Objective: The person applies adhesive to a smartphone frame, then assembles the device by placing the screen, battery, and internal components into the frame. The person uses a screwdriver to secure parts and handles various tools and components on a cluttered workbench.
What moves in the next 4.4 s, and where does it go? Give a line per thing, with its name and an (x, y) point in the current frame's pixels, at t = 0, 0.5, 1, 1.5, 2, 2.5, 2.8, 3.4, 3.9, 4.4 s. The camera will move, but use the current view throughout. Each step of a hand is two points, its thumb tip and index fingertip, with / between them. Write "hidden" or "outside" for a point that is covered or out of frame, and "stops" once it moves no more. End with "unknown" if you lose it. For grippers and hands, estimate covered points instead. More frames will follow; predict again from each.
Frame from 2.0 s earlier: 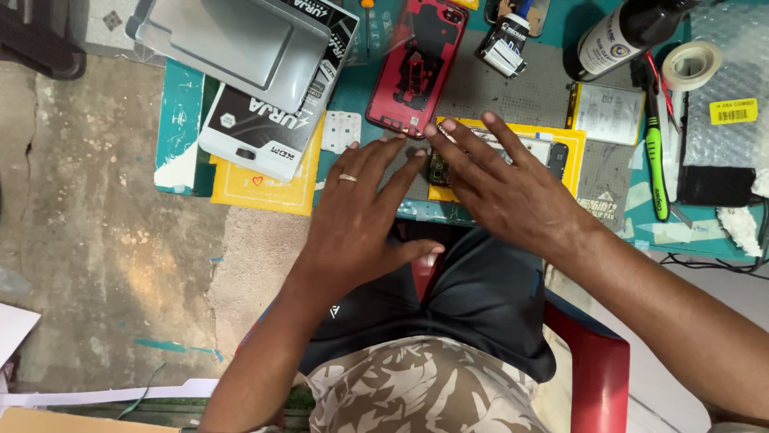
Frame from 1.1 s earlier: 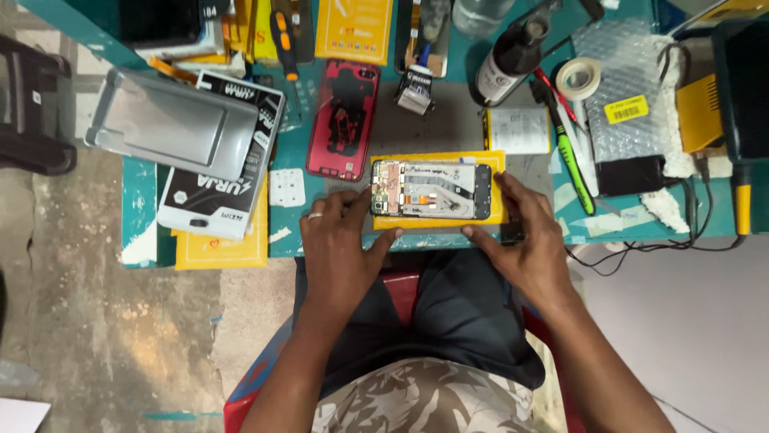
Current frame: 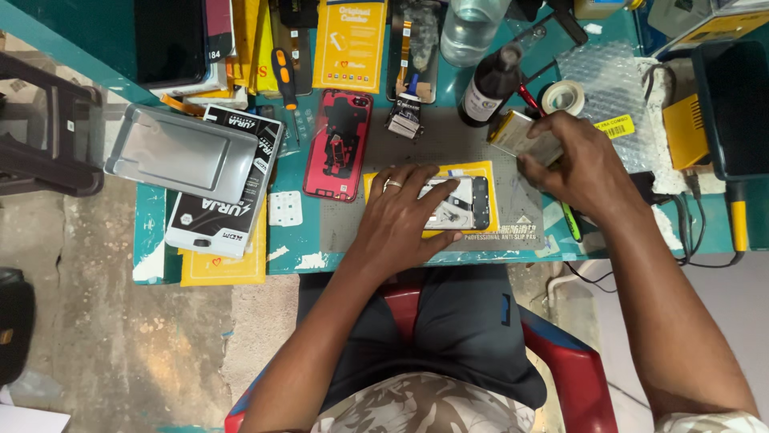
silver phone battery with yellow edge: (526, 137) (503, 244) (490, 304) (477, 315) (481, 294) (518, 174) stops
glue tube with blue nozzle: (405, 117) (405, 117) (405, 117) (405, 117) (405, 117) (403, 126) (421, 163) (450, 295) (439, 297) (450, 295)
small blue glue cap: (412, 84) (412, 84) (412, 84) (412, 84) (412, 84) (409, 110) (408, 128) (447, 272) (439, 268) (449, 269)
left hand: (457, 236)/(450, 182) (424, 229)/(423, 219) (461, 306)/(457, 294) (463, 330)/(457, 319) (466, 323)/(458, 295) (392, 143)/(409, 120) (410, 214)/(426, 196) (444, 339)/(439, 318) (430, 309)/(433, 301) (443, 319)/(438, 306)
right hand: (522, 164)/(537, 131) (509, 257)/(517, 263) (495, 328)/(516, 274) (489, 324)/(495, 314) (493, 296)/(507, 296) (541, 186)/(558, 171) (497, 249)/(516, 218) (464, 321)/(459, 310) (445, 332)/(451, 319) (455, 320)/(483, 285)

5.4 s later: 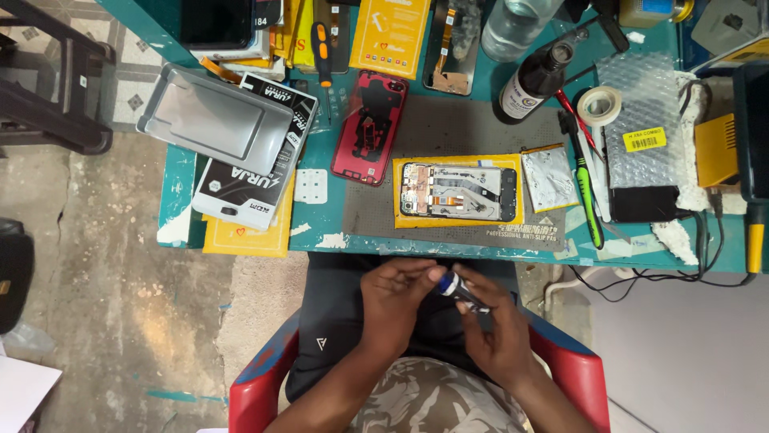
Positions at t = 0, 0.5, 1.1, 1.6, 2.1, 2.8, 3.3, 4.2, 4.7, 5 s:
glue tube with blue nozzle: (463, 292) (474, 267) (503, 216) (503, 200) (478, 192) (460, 177) (501, 187) (484, 176) (474, 174) (516, 202)
small blue glue cap: (434, 275) (427, 263) (374, 270) (370, 271) (362, 275) (360, 278) (369, 281) (394, 299) (401, 303) (423, 315)
left hand: (436, 272)/(435, 262) (414, 256)/(418, 263) (364, 263)/(372, 269) (364, 267)/(370, 272) (356, 269)/(362, 272) (354, 272)/(358, 272) (361, 273)/(365, 276) (387, 291)/(390, 293) (397, 295)/(399, 298) (435, 316)/(429, 305)
right hand: (463, 306)/(470, 285) (494, 288)/(489, 262) (528, 238)/(510, 208) (526, 225)/(511, 194) (502, 217)/(484, 183) (487, 191)/(470, 166) (525, 204)/(509, 176) (507, 190)/(492, 164) (496, 193)/(479, 160) (517, 220)/(519, 196)

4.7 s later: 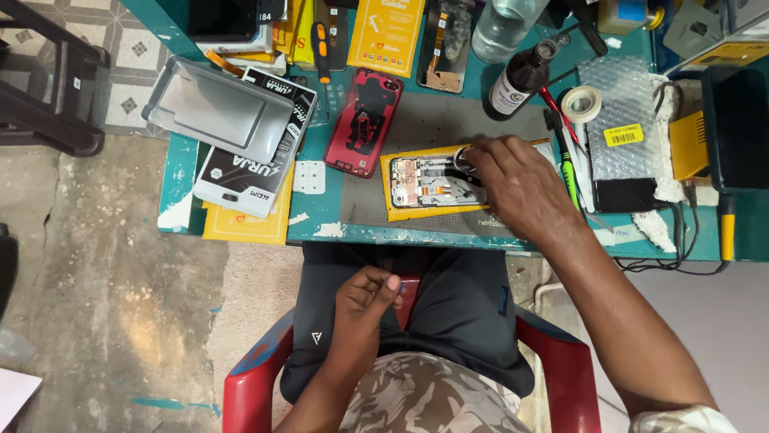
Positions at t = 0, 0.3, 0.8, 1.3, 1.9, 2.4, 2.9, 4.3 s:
silver phone battery with yellow edge: (543, 152) (543, 152) (543, 152) (543, 152) (543, 152) (543, 152) (543, 152) (545, 173)
glue tube with blue nozzle: (466, 161) (507, 186) (421, 279) (450, 290) (470, 306) (466, 307) (465, 308) (453, 122)
small blue glue cap: (399, 286) (420, 295) (445, 303) (510, 279) (516, 285) (509, 286) (506, 285) (477, 109)
left hand: (395, 281)/(396, 286) (432, 298)/(426, 287) (456, 314)/(446, 300) (460, 322)/(482, 310) (472, 342)/(501, 335) (470, 342)/(499, 333) (469, 342)/(498, 333) (447, 155)/(459, 140)
right hand: (488, 180)/(470, 148) (508, 203)/(509, 181) (445, 312)/(459, 291) (505, 285)/(508, 270) (521, 294)/(534, 283) (513, 294)/(527, 285) (510, 292)/(522, 281) (540, 187)/(560, 186)

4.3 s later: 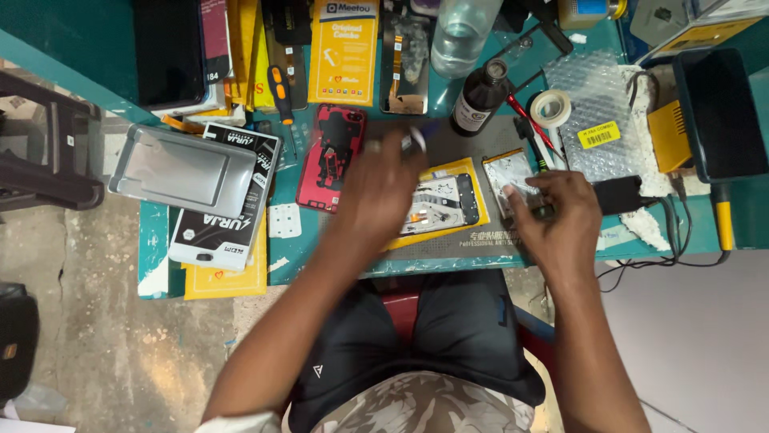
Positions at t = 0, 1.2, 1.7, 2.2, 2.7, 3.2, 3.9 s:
open smartphone frame: (427, 204) (425, 214) (425, 216) (428, 217) (430, 217) (430, 215) (436, 220)
silver phone battery with yellow edge: (513, 182) (456, 215) (452, 218) (435, 217) (437, 218) (437, 213) (452, 217)
left hand: (409, 176)/(419, 159) (391, 239)/(393, 168) (383, 252)/(386, 224) (388, 256)/(390, 223) (389, 252)/(389, 225) (419, 260)/(420, 233) (432, 238)/(438, 225)
right hand: (511, 194)/(533, 191) (454, 247)/(454, 210) (454, 243)/(445, 220) (438, 246)/(426, 219) (452, 249)/(427, 222) (450, 240)/(448, 216) (461, 239)/(467, 192)

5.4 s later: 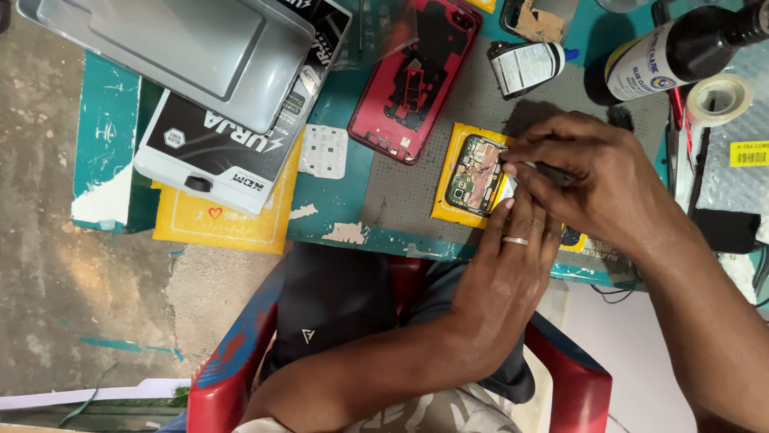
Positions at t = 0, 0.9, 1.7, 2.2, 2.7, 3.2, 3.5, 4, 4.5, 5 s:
open smartphone frame: (511, 192) (521, 186) (538, 196) (539, 197) (525, 196) (528, 195) (536, 195) (537, 201) (542, 198) (531, 196)
silver phone battery with yellow edge: (517, 192) (541, 194) (548, 203) (548, 203) (548, 203) (548, 203) (543, 195) (657, 195) stops
left hand: (534, 264)/(546, 205) (503, 276)/(522, 221) (467, 225)/(487, 195) (470, 221)/(494, 189) (466, 218)/(511, 153) (463, 201)/(542, 128) (466, 207)/(539, 127) (463, 235)/(485, 203) (458, 224)/(480, 198) (451, 221)/(471, 200)
right hand: (518, 177)/(509, 153) (540, 193)/(536, 166) (565, 240)/(601, 191) (564, 247)/(597, 198) (600, 239)/(568, 206) (632, 208)/(588, 209) (575, 207)/(590, 204) (707, 198)/(722, 204) (511, 224)/(508, 200) (520, 221)/(526, 201)

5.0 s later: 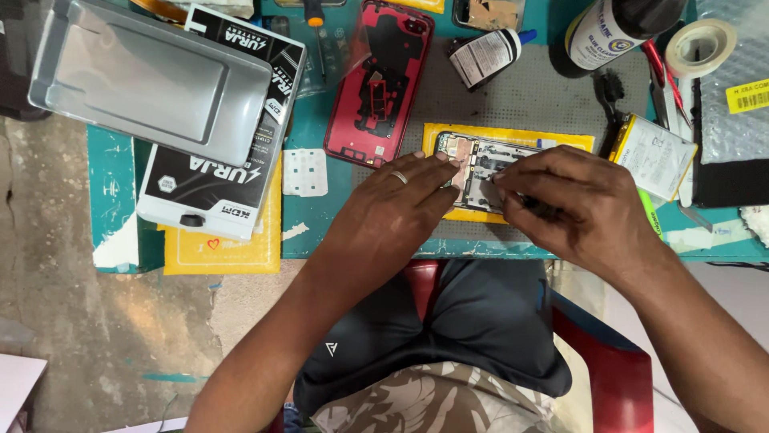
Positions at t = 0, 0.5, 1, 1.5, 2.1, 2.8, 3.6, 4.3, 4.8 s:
silver phone battery with yellow edge: (654, 158) (654, 158) (654, 158) (654, 158) (654, 158) (654, 158) (637, 158) (631, 158) (545, 179)
left hand: (433, 213)/(448, 191) (437, 213)/(451, 190) (437, 213)/(449, 187) (441, 213)/(451, 188) (441, 213)/(452, 181) (441, 215)/(451, 192) (453, 212)/(454, 186) (469, 207)/(488, 150) (446, 218)/(444, 182)
right hand: (502, 204)/(503, 184) (503, 221)/(481, 192) (500, 220)/(475, 191) (491, 223)/(483, 202) (493, 205)/(481, 187) (482, 221)/(482, 204) (623, 199)/(639, 144) (619, 194)/(637, 145) (544, 222)/(542, 174)

